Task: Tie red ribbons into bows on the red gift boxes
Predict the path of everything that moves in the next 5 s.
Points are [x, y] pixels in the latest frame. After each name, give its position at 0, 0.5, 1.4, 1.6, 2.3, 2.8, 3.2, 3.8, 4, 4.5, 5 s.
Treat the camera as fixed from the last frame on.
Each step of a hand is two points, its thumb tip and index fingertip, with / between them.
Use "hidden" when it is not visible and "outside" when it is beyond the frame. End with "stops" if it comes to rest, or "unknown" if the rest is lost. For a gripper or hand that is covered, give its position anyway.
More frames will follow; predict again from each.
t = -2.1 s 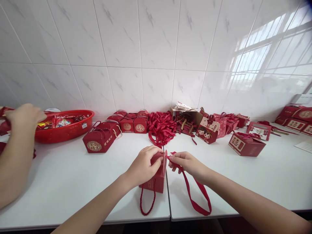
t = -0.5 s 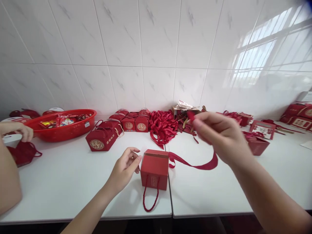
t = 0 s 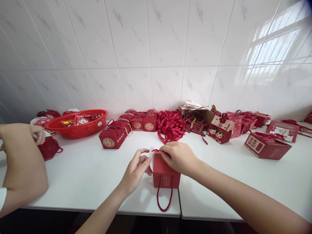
red gift box with rope handle: [166, 172] [166, 171] [166, 172] [166, 172] [165, 169] [165, 169] [164, 169] [164, 169] [165, 169] [167, 166] [171, 166]
red satin ribbon: [156, 151] [156, 152] [155, 155] [153, 155] [169, 145] [182, 153] [171, 152] [170, 154] [175, 153] [175, 153] [168, 154]
left hand: [150, 156]/[150, 153] [151, 157]/[150, 153] [151, 151]/[151, 162] [154, 153]/[152, 162] [153, 147]/[153, 154] [152, 150]/[140, 158] [159, 153]/[154, 153] [162, 152]/[156, 153] [162, 155]/[157, 155] [156, 151]/[150, 155] [152, 154]/[145, 164]
right hand: [164, 151]/[163, 157] [163, 154]/[164, 158] [163, 156]/[163, 160] [162, 156]/[161, 159] [176, 152]/[178, 159] [186, 153]/[197, 157] [174, 151]/[180, 160] [171, 151]/[179, 161] [170, 154]/[176, 162] [176, 156]/[189, 159] [183, 154]/[187, 165]

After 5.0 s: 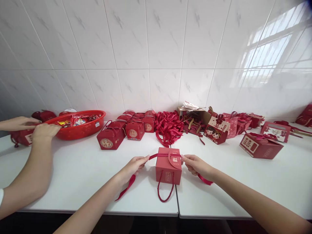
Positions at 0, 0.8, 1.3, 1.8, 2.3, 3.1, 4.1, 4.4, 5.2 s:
red gift box with rope handle: [169, 166] [164, 168] [162, 169] [159, 169] [159, 169] [159, 170] [184, 172] [177, 173] [177, 176]
red satin ribbon: [166, 155] [167, 157] [166, 156] [164, 159] [162, 159] [160, 154] [178, 162] [175, 163] [174, 164]
left hand: [150, 155]/[143, 164] [163, 154]/[153, 158] unknown
right hand: [181, 154]/[185, 165] [176, 168]/[183, 172] [185, 167]/[187, 172] [186, 163]/[187, 169] [177, 156]/[183, 165] [179, 153]/[188, 158] [197, 164]/[204, 171] [193, 167]/[199, 173] [192, 165]/[199, 170]

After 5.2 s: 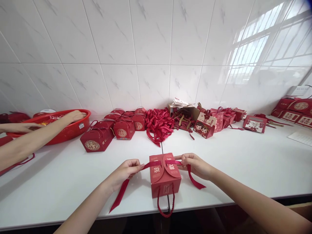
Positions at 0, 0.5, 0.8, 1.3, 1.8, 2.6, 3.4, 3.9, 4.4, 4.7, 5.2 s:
red satin ribbon: [163, 162] [168, 160] [169, 158] [178, 145] [174, 132] [160, 122] [156, 135] [159, 150] [164, 161] [163, 161] [162, 166]
left hand: [146, 164]/[136, 171] [137, 165]/[136, 176] [140, 171]/[140, 158] [132, 130]/[137, 132] [150, 110]/[158, 112] [167, 120]/[160, 137] [155, 132]/[159, 141] [116, 152]/[119, 154] [146, 163]/[146, 159] [158, 164]/[152, 161] [149, 177]/[145, 179]
right hand: [180, 162]/[187, 166] [186, 161]/[189, 169] [180, 178]/[175, 163] [187, 128]/[184, 130] [176, 102]/[173, 115] [161, 121]/[158, 124] [172, 137]/[161, 137] [200, 145]/[199, 149] [184, 156]/[180, 150] [170, 160]/[169, 152] [183, 162]/[187, 170]

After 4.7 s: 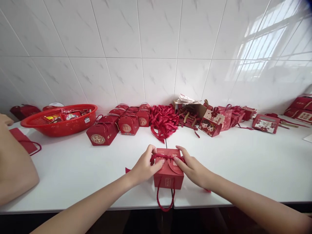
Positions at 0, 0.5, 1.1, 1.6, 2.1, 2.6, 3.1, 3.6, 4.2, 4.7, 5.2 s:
red gift box with rope handle: [168, 169] [169, 172] [168, 173] [165, 173] [162, 173] [163, 174] [161, 179] [160, 175] [163, 171] [166, 169] [169, 169]
red satin ribbon: [168, 157] [167, 161] [169, 156] [166, 154] [167, 154] [165, 159] [163, 162] [161, 160] [163, 159] [165, 157] [169, 157]
left hand: [163, 159]/[156, 156] [154, 172]/[150, 174] [161, 159]/[168, 159] [163, 158]/[167, 158] [167, 158]/[168, 160] [156, 159]/[152, 163] [161, 159]/[153, 167] [156, 156]/[146, 162] [156, 153]/[150, 158] [159, 152]/[153, 158] [163, 152]/[159, 157]
right hand: [176, 156]/[174, 148] [189, 159]/[192, 167] [165, 156]/[168, 164] [170, 159]/[170, 160] [171, 161]/[171, 159] [183, 161]/[185, 160] [175, 162]/[183, 161] [181, 163]/[186, 162] [183, 163]/[187, 163] [182, 161]/[186, 161] [180, 180]/[170, 149]

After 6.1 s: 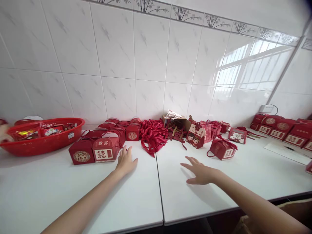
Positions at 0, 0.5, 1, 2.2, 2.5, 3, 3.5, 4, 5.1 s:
red gift box with rope handle: [106, 148] [106, 148] [110, 149] [153, 172] [152, 174] [151, 177] [152, 182] [152, 183] [156, 175]
red satin ribbon: hidden hidden hidden hidden hidden hidden [160, 139] [179, 147] [202, 134]
red satin ribbon: hidden hidden hidden hidden hidden hidden hidden [167, 144] [162, 154]
left hand: [135, 157]/[132, 147] [110, 135]/[97, 134] [101, 143]/[96, 144] [136, 147]/[134, 140] [127, 158]/[123, 152] [146, 167]/[149, 166] [148, 176]/[152, 172] [148, 179]/[151, 174] [149, 170]/[147, 165]
right hand: [189, 185]/[181, 164] [174, 181]/[170, 168] [175, 180]/[170, 168] [157, 183]/[155, 160] [165, 180]/[159, 166] [179, 175]/[175, 174] [159, 143]/[161, 140] [178, 143]/[179, 142] [212, 120]/[210, 121]

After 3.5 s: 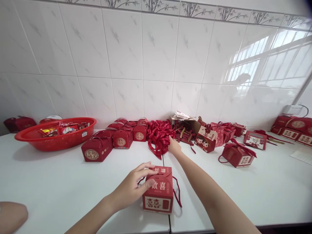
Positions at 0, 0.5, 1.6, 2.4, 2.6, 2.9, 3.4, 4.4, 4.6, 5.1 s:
red gift box with rope handle: [158, 189] [157, 190] [158, 181] [162, 181] [161, 181] [159, 182] [159, 184] stops
red satin ribbon: [167, 140] [187, 150] [214, 138] [207, 181] [200, 195] [198, 199] [192, 195] [197, 210] [196, 208] [194, 207]
red satin ribbon: hidden [175, 146] [169, 158] stops
left hand: [154, 181]/[159, 176] [155, 183]/[157, 178] [155, 173]/[153, 167] [162, 174]/[166, 164] [162, 171]/[167, 165] [163, 162]/[167, 160] [164, 164]/[166, 171] [156, 164]/[157, 166] [159, 169]/[164, 167] [161, 166]/[166, 165]
right hand: [166, 145]/[168, 141] [186, 145]/[187, 145] [227, 123]/[225, 124] [191, 156]/[193, 163] [185, 160]/[187, 167] [176, 163]/[177, 171] [173, 169]/[177, 177] [170, 164]/[178, 170] [170, 164]/[176, 169] [170, 165]/[174, 170]

